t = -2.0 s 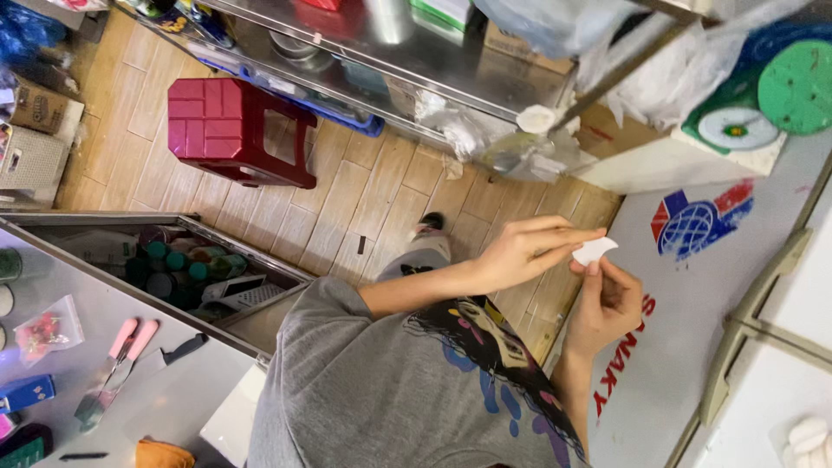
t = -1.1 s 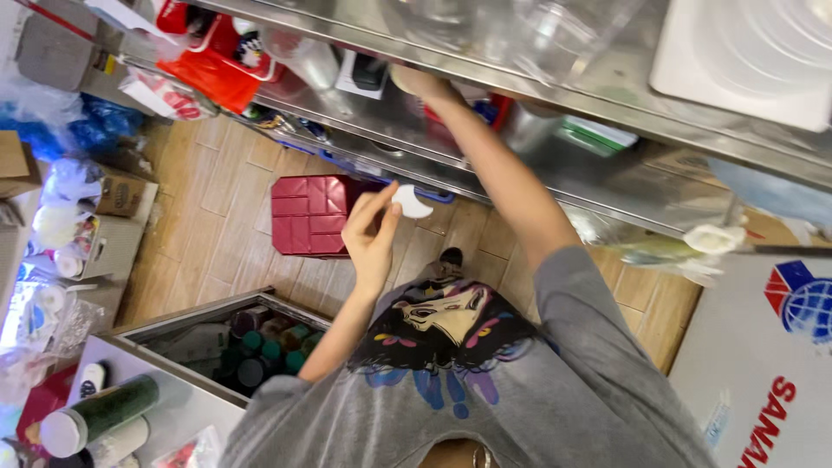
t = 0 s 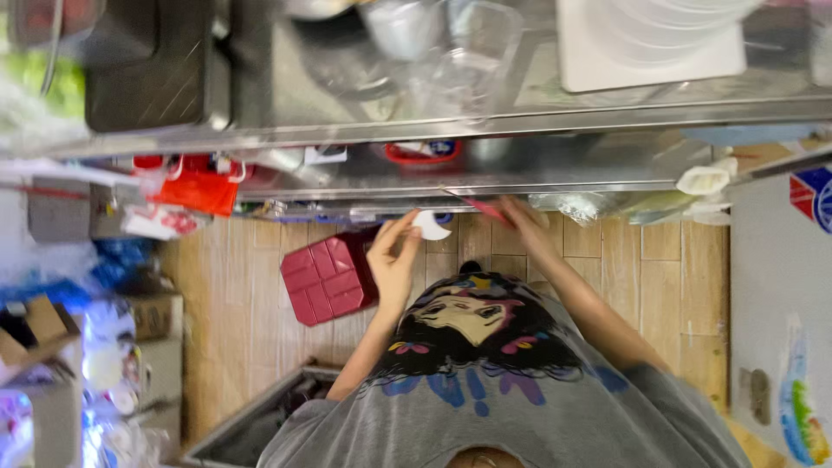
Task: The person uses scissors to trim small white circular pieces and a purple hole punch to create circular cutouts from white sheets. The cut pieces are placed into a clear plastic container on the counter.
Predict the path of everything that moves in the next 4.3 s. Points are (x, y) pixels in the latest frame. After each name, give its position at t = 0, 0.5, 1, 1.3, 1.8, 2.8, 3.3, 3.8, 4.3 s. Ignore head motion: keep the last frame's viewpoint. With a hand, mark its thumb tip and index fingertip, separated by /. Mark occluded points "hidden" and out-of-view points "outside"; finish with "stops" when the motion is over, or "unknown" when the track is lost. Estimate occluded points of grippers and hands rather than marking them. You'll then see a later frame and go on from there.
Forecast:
white crescent-shaped piece: (429, 226) outside outside outside outside outside outside outside outside
red-handled scissors: (478, 205) (775, 340) outside outside outside outside outside outside outside
left hand: (419, 232)/(414, 212) outside outside outside outside outside outside outside outside
right hand: (509, 207)/(504, 204) (763, 346)/(786, 332) outside outside outside outside outside outside outside

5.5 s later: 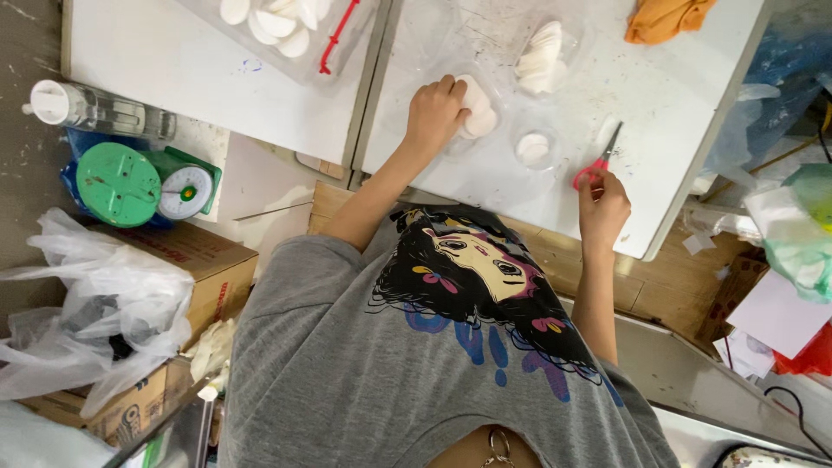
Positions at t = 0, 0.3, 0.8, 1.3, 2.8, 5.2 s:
left hand: (463, 110)/(458, 94) (456, 113)/(457, 94) (465, 110)/(480, 71) (534, 354)/(550, 342) outside outside
right hand: (584, 176)/(591, 173) (553, 196)/(559, 191) (484, 295)/(490, 293) (504, 458)/(503, 456) outside outside

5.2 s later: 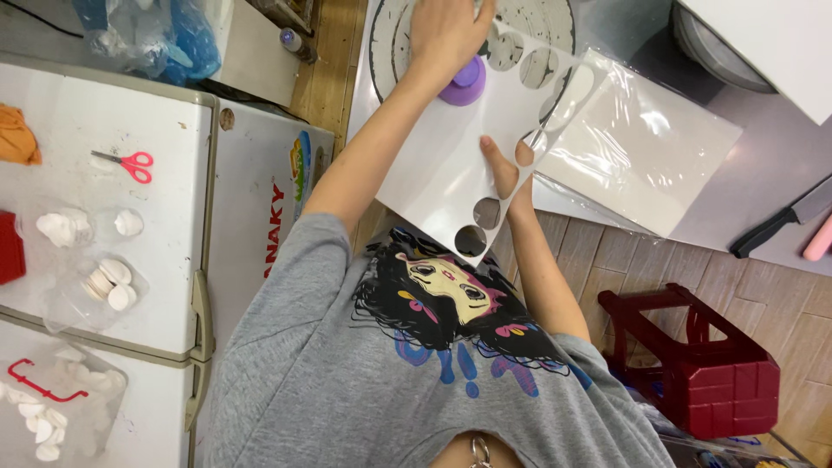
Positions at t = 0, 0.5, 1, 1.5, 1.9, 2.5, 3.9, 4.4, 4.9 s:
white sheet with circular holes: (474, 143) (478, 128) (477, 126) (476, 125) (476, 129) (473, 126) (499, 80) (524, 63) (535, 41)
purple hole punch: (459, 78) (452, 79) (454, 80) (455, 81) (453, 85) (459, 81) (457, 68) (464, 63) (466, 60)
left hand: outside/(471, 3) (461, 12)/outside (453, 17)/outside (451, 21)/outside (442, 24)/(449, 1) (471, 12)/outside outside/(458, 4) outside outside
right hand: (486, 138)/(489, 137) (483, 139)/(484, 141) (484, 142)/(488, 147) (485, 143)/(487, 148) (483, 147)/(485, 149) (494, 136)/(505, 138) (507, 103)/(514, 109) (524, 79)/(535, 82) (539, 56)/(549, 59)

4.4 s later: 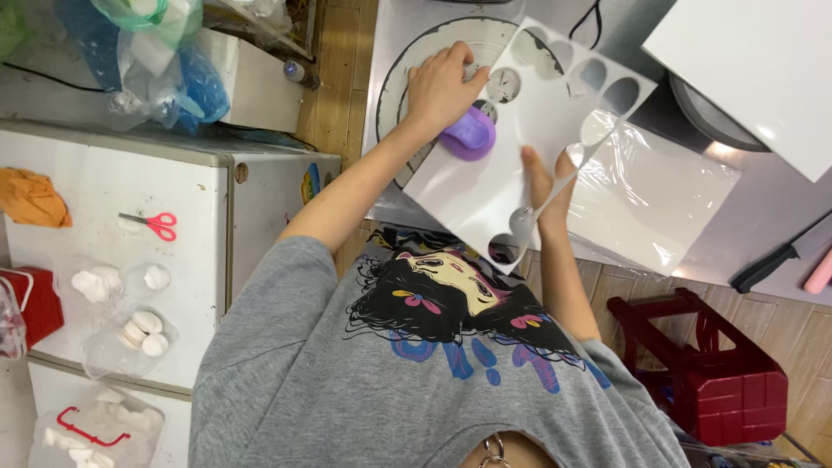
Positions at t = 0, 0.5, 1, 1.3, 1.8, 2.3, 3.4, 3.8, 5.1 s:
white sheet with circular holes: (523, 143) (533, 125) (532, 122) (535, 123) (553, 96) (551, 96) (621, 119) (563, 159) (565, 159)
left hand: (482, 72)/(466, 65) (482, 64)/(468, 61) (463, 60)/(462, 68) (464, 63)/(461, 76) (484, 63)/(465, 72) (483, 64)/(466, 76) (463, 47)/(447, 36) (498, 58)/(480, 67) (480, 57)/(469, 63)
right hand: (523, 147)/(534, 144) (536, 128)/(546, 125) (534, 126)/(544, 126) (535, 129)/(545, 128) (562, 93)/(580, 82) (560, 93)/(573, 87) (624, 119)/(650, 108) (561, 171)/(589, 172) (565, 167)/(595, 164)

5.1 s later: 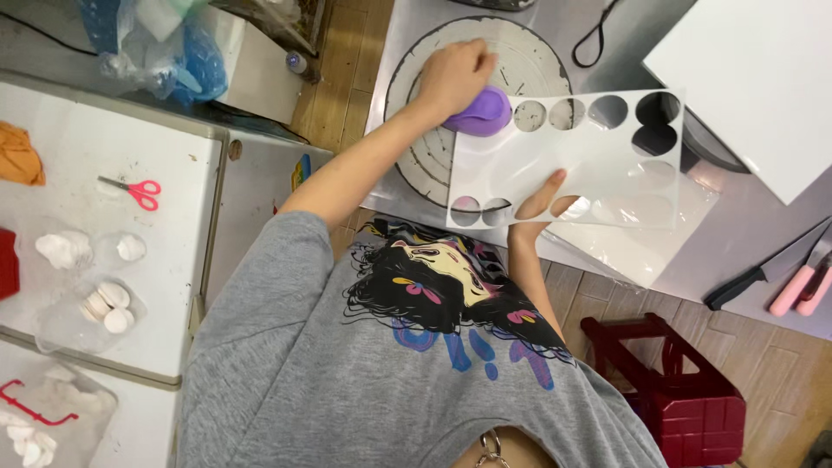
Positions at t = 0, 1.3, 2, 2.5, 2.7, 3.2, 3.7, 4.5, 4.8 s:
white sheet with circular holes: (563, 160) (585, 102) (597, 87) (599, 68) (600, 66) (600, 75) (699, 128) (572, 186) (611, 229)
left hand: (494, 50)/(482, 55) (492, 54)/(476, 23) (490, 58)/(476, 16) (495, 53)/(481, 13) (484, 54)/(480, 19) (497, 60)/(487, 13) (499, 54)/(491, 22) (507, 176)/(480, 177) (507, 193)/(517, 185)
right hand: (563, 166)/(590, 169) (568, 134)/(587, 139) (571, 126)/(589, 132) (577, 101)/(594, 116) (575, 102)/(590, 123) (579, 113)/(591, 129) (689, 161)/(703, 161) (543, 215)/(550, 211) (576, 237)/(571, 246)

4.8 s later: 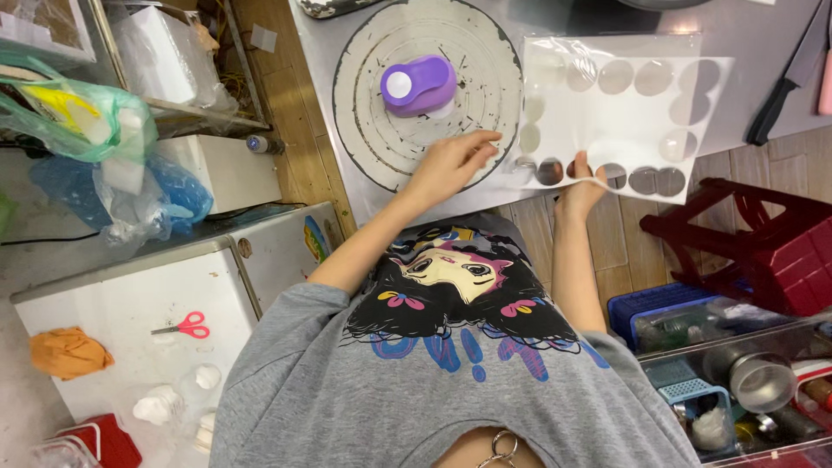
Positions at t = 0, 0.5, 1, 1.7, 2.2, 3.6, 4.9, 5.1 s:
white sheet with circular holes: (608, 126) (592, 118) stops
purple hole punch: (419, 86) (423, 79) (410, 66) (397, 65) (399, 64) (374, 65) (420, 157) (417, 157)
white circular cutout: hidden hidden hidden hidden hidden (412, 68) (444, 59) (444, 61)
left hand: (490, 151)/(495, 138) (429, 87)/(427, 45) (405, 56)/(388, 30) (384, 48)/(367, 28) (395, 61)/(378, 27) (343, 52)/(345, 43) (426, 177)/(422, 135) (410, 113)/(402, 99)
right hand: (583, 152)/(584, 162) (550, 191)/(547, 193) (528, 171)/(527, 172) (502, 141)/(501, 142) (448, 23)/(407, 28) (421, 66)/(419, 58) (452, 59)/(461, 36) (450, 58)/(457, 38)

